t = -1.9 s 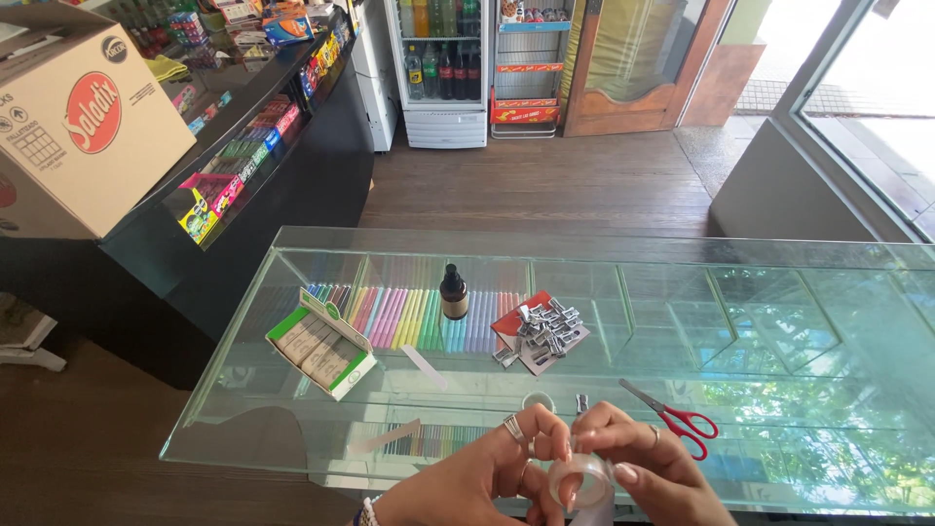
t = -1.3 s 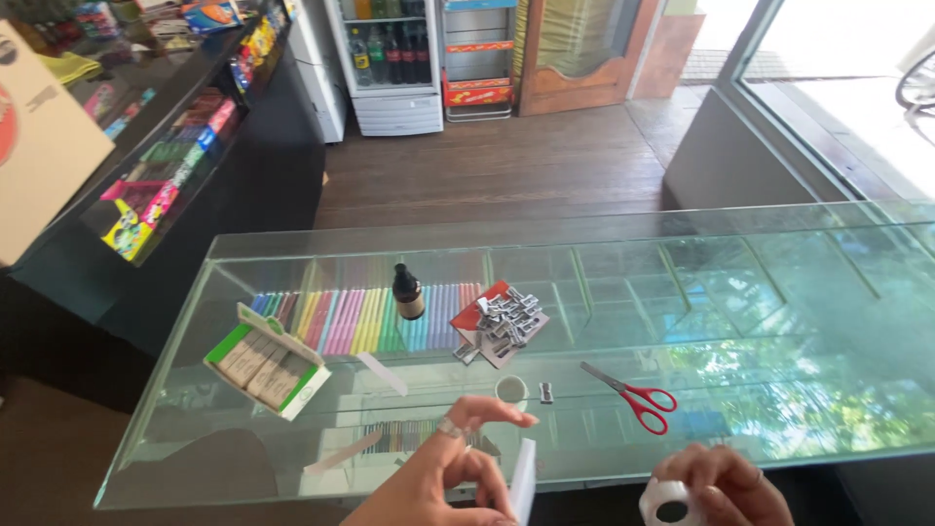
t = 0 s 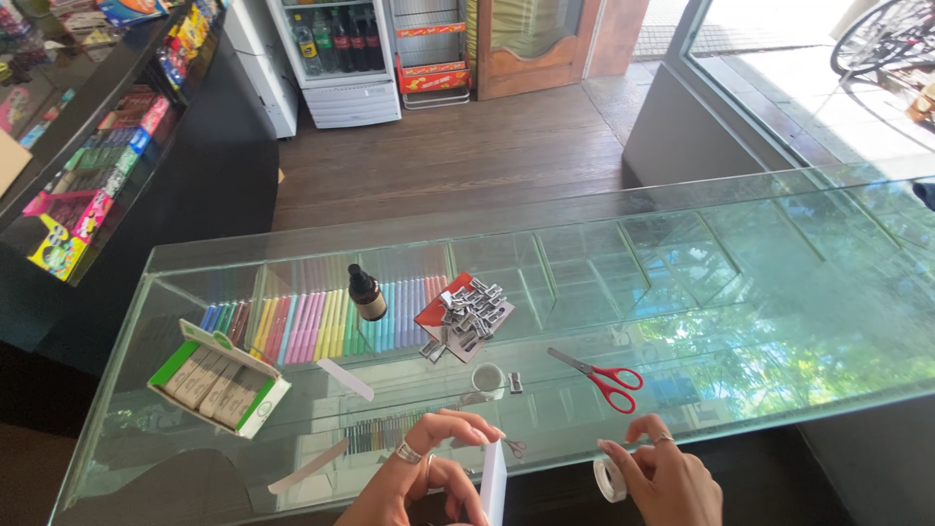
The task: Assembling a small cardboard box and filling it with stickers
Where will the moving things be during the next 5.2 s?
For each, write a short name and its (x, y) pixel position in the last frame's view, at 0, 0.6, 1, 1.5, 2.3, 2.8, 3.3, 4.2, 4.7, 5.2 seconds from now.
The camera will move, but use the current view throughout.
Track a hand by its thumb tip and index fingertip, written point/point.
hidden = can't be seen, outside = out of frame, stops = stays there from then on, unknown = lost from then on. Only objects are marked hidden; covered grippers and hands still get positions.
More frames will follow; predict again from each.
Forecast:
small white cardboard box: (494, 485) (507, 481) (511, 486) (510, 472) (501, 453) (467, 414) (427, 391) (444, 401) (460, 426) (449, 425)
red-handled scissors: (599, 377) (599, 377) (599, 377) (599, 377) (599, 377) (599, 377) (614, 373) (659, 370) (642, 386) (627, 399)
left hand: outside/(477, 449) (490, 485)/(483, 442) (459, 482)/(461, 442) (506, 486)/(513, 479) (492, 468)/(510, 443) (451, 438)/(457, 456) (398, 420)/(416, 390) (470, 407)/(457, 434) (486, 401)/(489, 423) (486, 409)/(464, 427)
right hand: (603, 441)/(635, 452) (508, 479)/(532, 469) (524, 481)/(554, 468) (524, 492)/(553, 468) (526, 477)/(511, 447) (567, 440)/(570, 367) (639, 400)/(639, 376) (655, 392)/(648, 361) unknown

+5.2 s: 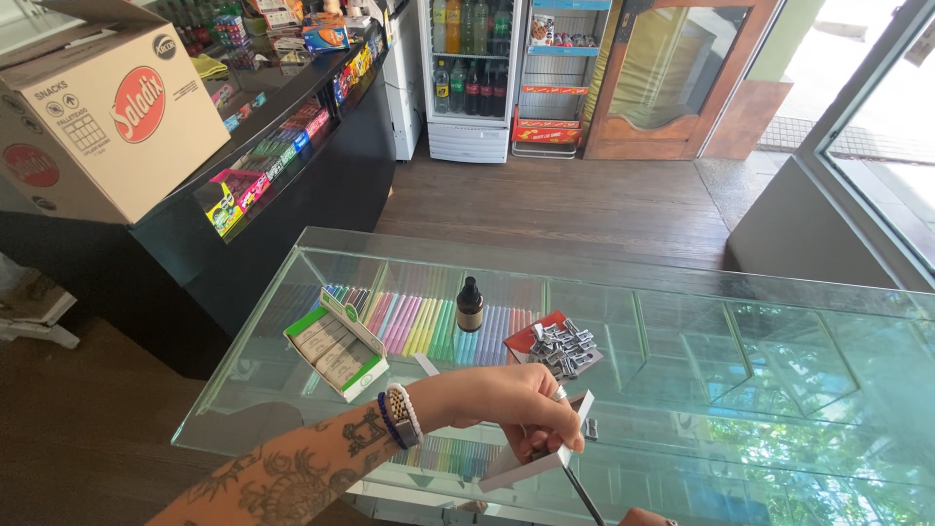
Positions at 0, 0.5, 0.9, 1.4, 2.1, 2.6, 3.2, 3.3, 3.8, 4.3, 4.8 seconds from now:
small white cardboard box: (544, 446) (563, 428) (558, 408) (602, 400) (638, 402) (635, 410) (606, 412) (595, 418) (582, 437) (587, 452) (595, 474)
red-handled scissors: (706, 493) (687, 501) (725, 447) (739, 453) stops
left hand: (583, 442)/(557, 452) (578, 425)/(550, 441) (552, 399)/(568, 402) (584, 427)/(604, 433) (587, 443)/(595, 456) (596, 453)/(595, 463) (537, 398)/(541, 426) (572, 469)/(567, 432) (581, 452)/(583, 453) (575, 466)/(590, 466) (571, 454)/(579, 456)

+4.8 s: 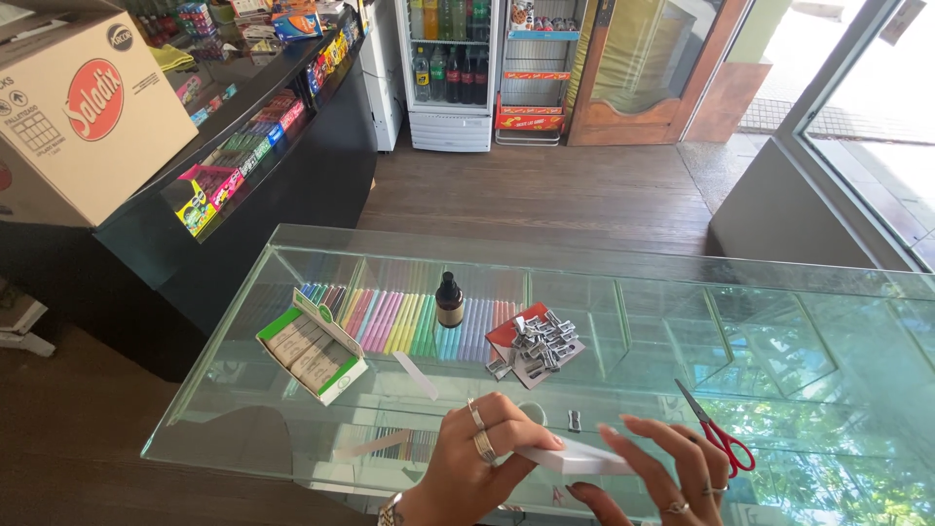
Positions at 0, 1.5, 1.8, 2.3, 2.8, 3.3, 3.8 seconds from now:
small white cardboard box: (573, 457) (577, 484) (583, 491) (588, 500) (584, 505) stops
left hand: (548, 439)/(555, 441) (551, 449)/(541, 392) (577, 497)/(582, 412) (585, 519)/(599, 418) outside/(594, 426) outside/(592, 420) (526, 474)/(595, 468)
right hand: (574, 481)/(610, 432) (625, 483)/(634, 456) (600, 473)/(575, 452) (608, 473)/(586, 470) (594, 465)/(586, 493) (585, 461)/(583, 477) (590, 466)/(595, 471)

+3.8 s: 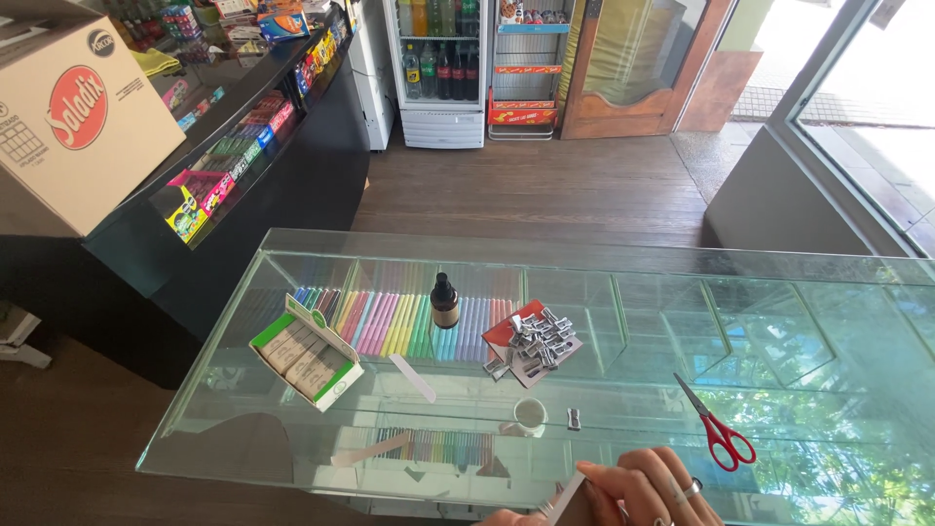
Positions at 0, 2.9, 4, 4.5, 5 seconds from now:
small white cardboard box: (576, 503) (519, 437) (543, 472) (549, 488) (555, 483)
roll of clear tape: hidden outside hidden hidden (631, 470)
left hand: (519, 477)/(590, 468) (511, 440)/(507, 392) (543, 469)/(549, 457) (553, 481)/(563, 462) (538, 477)/(541, 471)
right hand: (585, 465)/(589, 471) outside/(659, 525) unknown

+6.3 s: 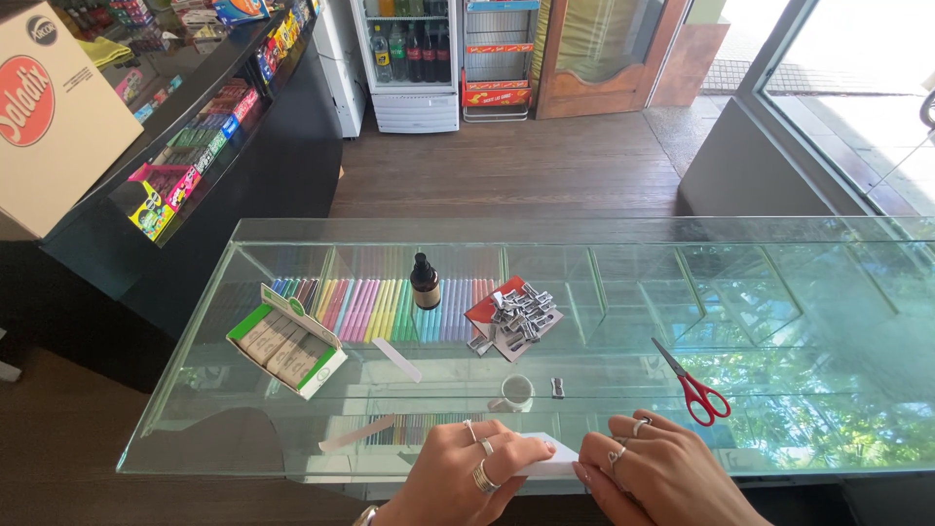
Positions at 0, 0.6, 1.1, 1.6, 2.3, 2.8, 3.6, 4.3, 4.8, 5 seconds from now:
left hand: (528, 459)/(543, 449) (531, 461)/(546, 453) (540, 458)/(543, 437) (538, 448)/(537, 442) (541, 450)/(536, 445) (524, 439)/(549, 447) (535, 439)/(546, 449) stops
right hand: (577, 466)/(606, 478) (575, 462)/(607, 477) (570, 458)/(598, 473) (571, 451)/(596, 469) (567, 448)/(597, 466) (569, 442)/(605, 460) stops

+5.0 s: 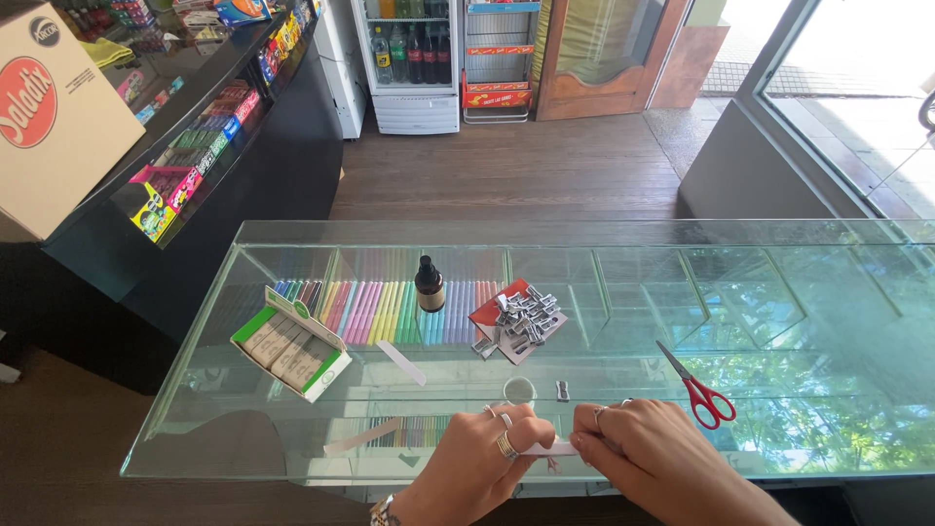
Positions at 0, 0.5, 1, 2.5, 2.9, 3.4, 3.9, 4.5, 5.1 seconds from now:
small white cardboard box: (549, 449) (555, 450) (557, 449) (561, 458) stops

